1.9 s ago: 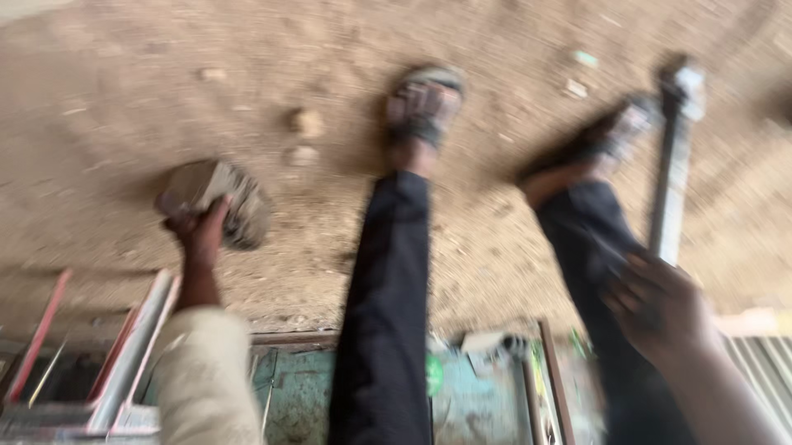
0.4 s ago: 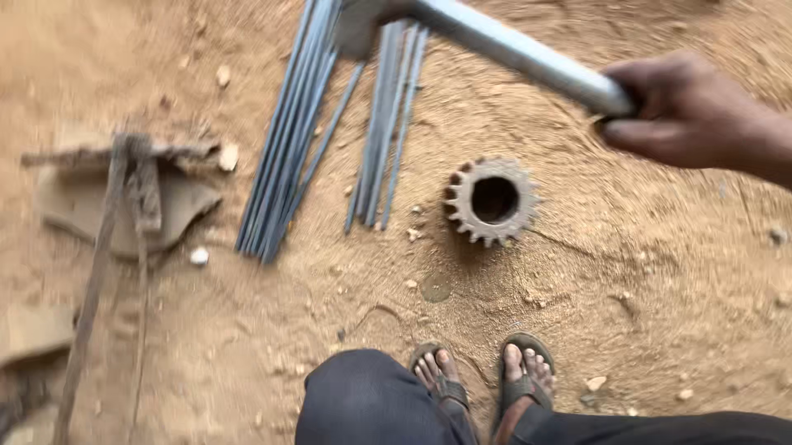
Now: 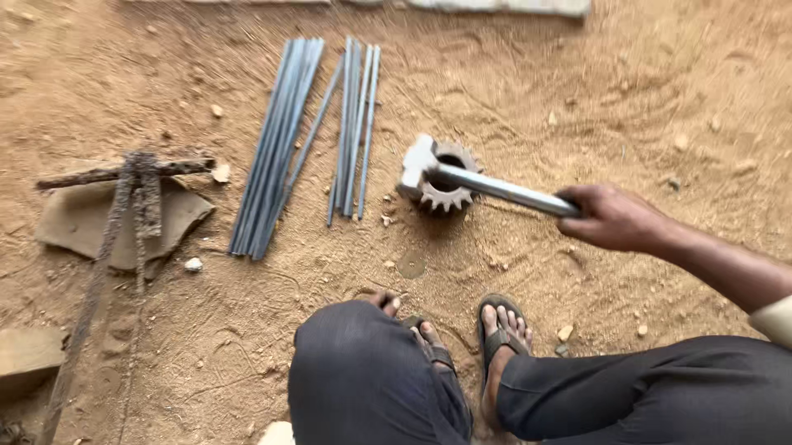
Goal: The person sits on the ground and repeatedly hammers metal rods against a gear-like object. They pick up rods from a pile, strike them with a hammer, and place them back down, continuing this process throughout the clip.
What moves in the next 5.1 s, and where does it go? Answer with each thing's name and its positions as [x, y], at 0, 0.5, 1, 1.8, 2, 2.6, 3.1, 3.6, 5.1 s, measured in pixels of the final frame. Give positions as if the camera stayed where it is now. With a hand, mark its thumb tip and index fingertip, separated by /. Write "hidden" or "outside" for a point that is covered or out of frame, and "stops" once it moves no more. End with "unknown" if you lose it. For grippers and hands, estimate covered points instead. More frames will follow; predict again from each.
metal-handled hammer: [483, 185] [578, 119] [552, 92] [513, 203] [491, 207] [501, 183] [562, 81] [565, 19] [479, 74]
thin steel rod: [369, 132] [369, 132] [369, 132] [369, 132] [366, 4] [429, 85] [429, 131] [422, 138] [414, 142]
left hand: [407, 279]/[391, 265] [398, 279]/[388, 264] [355, 254]/[351, 245] [377, 111]/[364, 106] [370, 114]/[360, 99] [405, 188]/[411, 184] [418, 217]/[420, 213] [419, 223]/[424, 224] [400, 222]/[412, 231]
right hand: [557, 223]/[553, 205] [599, 239]/[597, 202] [544, 215]/[559, 185] [514, 252]/[516, 262] [489, 250]/[488, 251] [503, 224]/[500, 226] [542, 155]/[541, 156] [541, 104]/[539, 113] [499, 107]/[509, 107]

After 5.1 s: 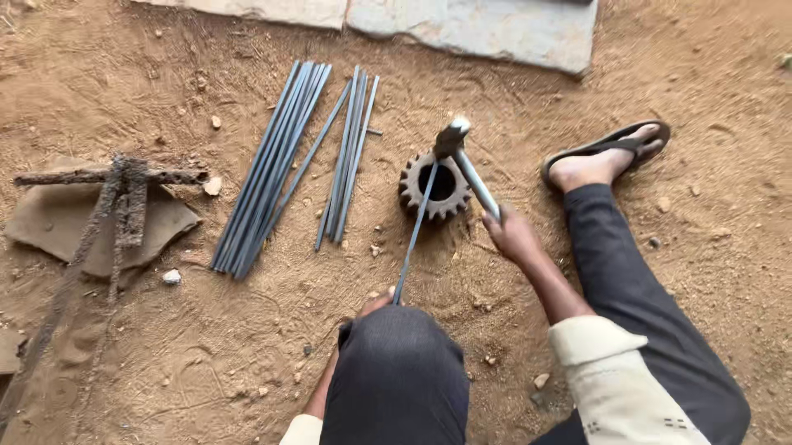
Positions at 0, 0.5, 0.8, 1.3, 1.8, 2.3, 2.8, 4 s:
metal-handled hammer: [471, 177] [485, 238] [490, 223] [492, 222] [514, 214] [493, 214] [515, 181] [725, 192]
thin steel rod: [416, 232] [426, 222] [458, 193] [460, 187] [459, 155] [459, 155] [449, 188] [442, 170]
left hand: [395, 298]/[406, 307] [413, 265]/[417, 265] [451, 215]/[466, 213] [451, 200]/[472, 204] [445, 220]/[453, 232] [446, 221]/[451, 238] [428, 266]/[434, 284] [338, 236]/[345, 233]
right hand: [488, 204]/[496, 204] [488, 269]/[501, 257] [494, 263]/[504, 264] [493, 262]/[504, 266] [510, 261]/[509, 267] [504, 257]/[506, 269] [512, 227]/[517, 236] outside

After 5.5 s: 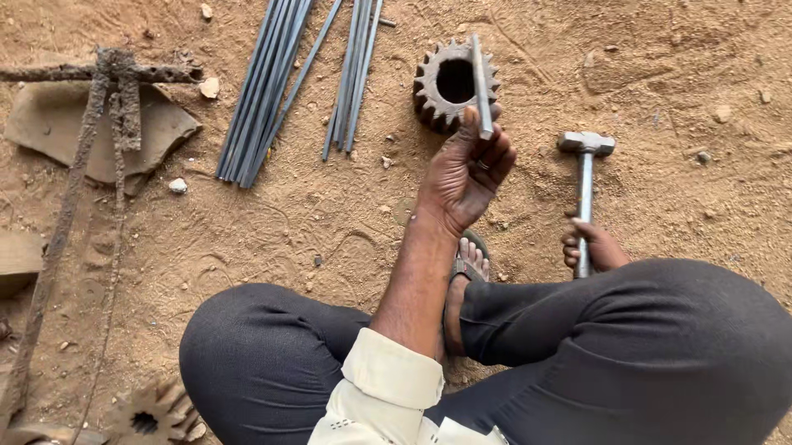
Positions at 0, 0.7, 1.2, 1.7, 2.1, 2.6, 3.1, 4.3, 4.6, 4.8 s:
metal-handled hammer: [585, 198] [584, 188] [624, 153] [578, 125] [546, 95] [550, 120] [531, 149] [536, 144] [574, 124] [540, 111]
thin steel rod: [481, 87] [479, 61] [490, 60] [497, 47] [491, 47] [481, 78] [481, 112] [480, 75] [477, 71] [472, 74]
left hand: [465, 117]/[495, 113] [458, 133]/[456, 140] [469, 141]/[467, 160] [467, 143]/[464, 163] [455, 166]/[457, 185] [447, 185]/[448, 204] [477, 144]/[486, 147] [460, 159]/[465, 180] [457, 168]/[462, 187] [454, 168]/[461, 188]
right hand: [571, 218]/[562, 215] [572, 250]/[583, 231] [583, 203]/[594, 208] [566, 182]/[572, 177] [557, 161]/[558, 161] [546, 188]/[551, 177] [542, 208]/[541, 202] [544, 204]/[548, 196] [550, 164]/[555, 172] [555, 181]/[554, 178]

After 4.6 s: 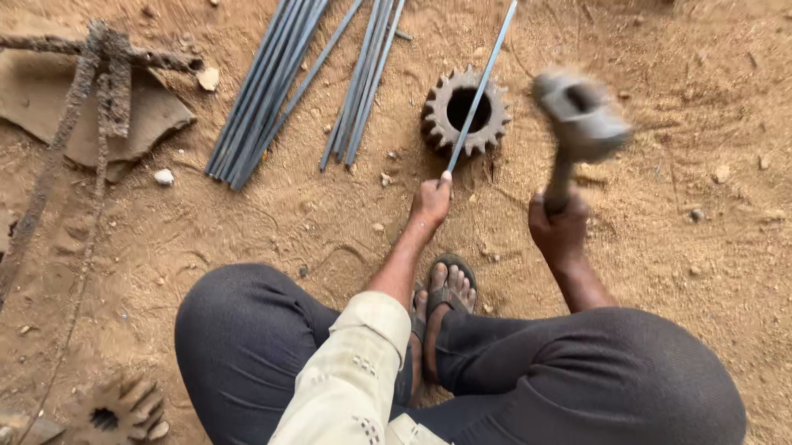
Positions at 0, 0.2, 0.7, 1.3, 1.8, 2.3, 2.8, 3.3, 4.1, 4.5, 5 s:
metal-handled hammer: [566, 158] [536, 139] [523, 178] [529, 168] [527, 166] [573, 170] [564, 160] [569, 142] [582, 121] [590, 73] [538, 104]
thin steel rod: [480, 89] [474, 91] [468, 137] [496, 127] [492, 120] [513, 82] [513, 82] [494, 130] [470, 164] [470, 161] [463, 152]
left hand: [446, 181]/[449, 200] [444, 181]/[447, 202] [459, 166]/[472, 172] [482, 133]/[504, 130] [476, 122]/[511, 113] [479, 168]/[481, 175] [478, 158]/[480, 171] [462, 193]/[459, 206] [441, 232]/[438, 243] [435, 226]/[433, 237] [430, 216]/[432, 241]
right hand: [538, 193]/[542, 202] [540, 209]/[539, 206] [533, 231]/[536, 222] [533, 228]/[535, 223] [532, 225]/[537, 217] [552, 236]/[556, 237] [562, 227]/[565, 227] [568, 203]/[570, 207] [574, 198]/[572, 183] [575, 162]/[585, 158] [547, 184]/[555, 176]

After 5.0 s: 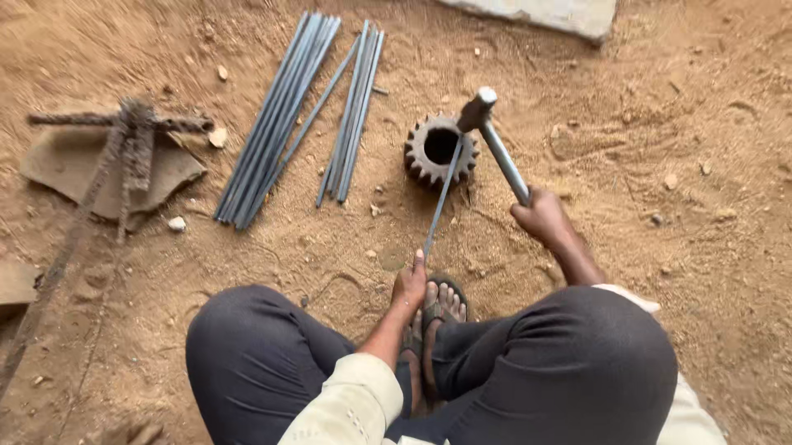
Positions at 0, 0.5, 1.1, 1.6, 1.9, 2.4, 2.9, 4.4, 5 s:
metal-handled hammer: [497, 148] [500, 170] [509, 211] [529, 216] [569, 168] [560, 150] [585, 123] [590, 114] [495, 218]
thin steel rod: [443, 198] [460, 53] [446, 175] [463, 164] [463, 176] [450, 210] [446, 206] [446, 212] [450, 194]
left hand: [420, 257]/[424, 283] [424, 160]/[425, 155] [431, 235]/[430, 234] [444, 230]/[445, 229] [446, 243]/[443, 240] [434, 274]/[434, 277] [432, 275]/[440, 295] [429, 260]/[441, 286] [440, 236]/[452, 255]
right hand: [517, 214]/[523, 207] [515, 231]/[520, 222] [506, 265]/[508, 259] [519, 233]/[522, 240] [532, 229]/[531, 229] [528, 213]/[530, 221] [549, 217]/[552, 220] [542, 188]/[548, 203] [508, 265]/[513, 253]

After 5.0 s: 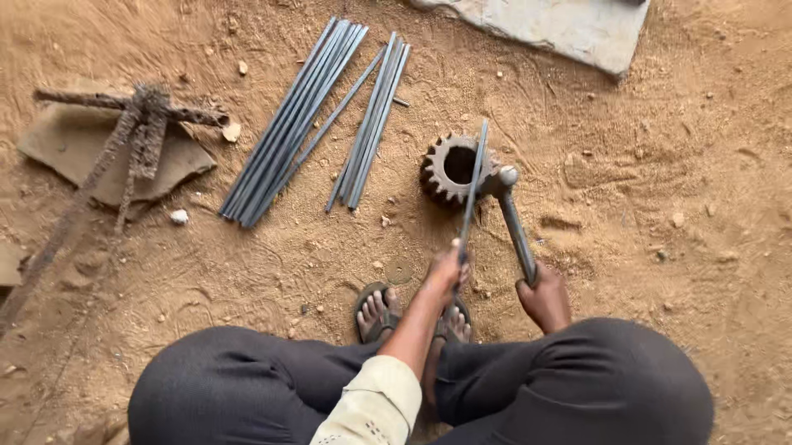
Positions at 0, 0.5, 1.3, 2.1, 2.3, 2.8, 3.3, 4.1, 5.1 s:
metal-handled hammer: [515, 226] [522, 234] [521, 214] [533, 189] [517, 193] [512, 215] [516, 217] [516, 208] [514, 200]
thin steel rod: [471, 198] [507, 184] [496, 175] [471, 186] [464, 198] [480, 197] [503, 186] [480, 160] [472, 166]
left hand: [456, 238]/[466, 258] [495, 190]/[516, 188] [485, 198]/[498, 197] [444, 247]/[454, 261] [438, 268]/[446, 285] [476, 227]/[485, 233] [496, 191]/[512, 176] [449, 226]/[453, 232] [441, 228]/[443, 246]
right hand: [523, 273]/[529, 262] [526, 280]/[535, 272] [522, 272]/[530, 266] [532, 244]/[537, 247] [534, 249]/[533, 242] [528, 270]/[532, 258] [522, 269]/[526, 260] [519, 266]/[522, 264] [537, 252]/[536, 243]

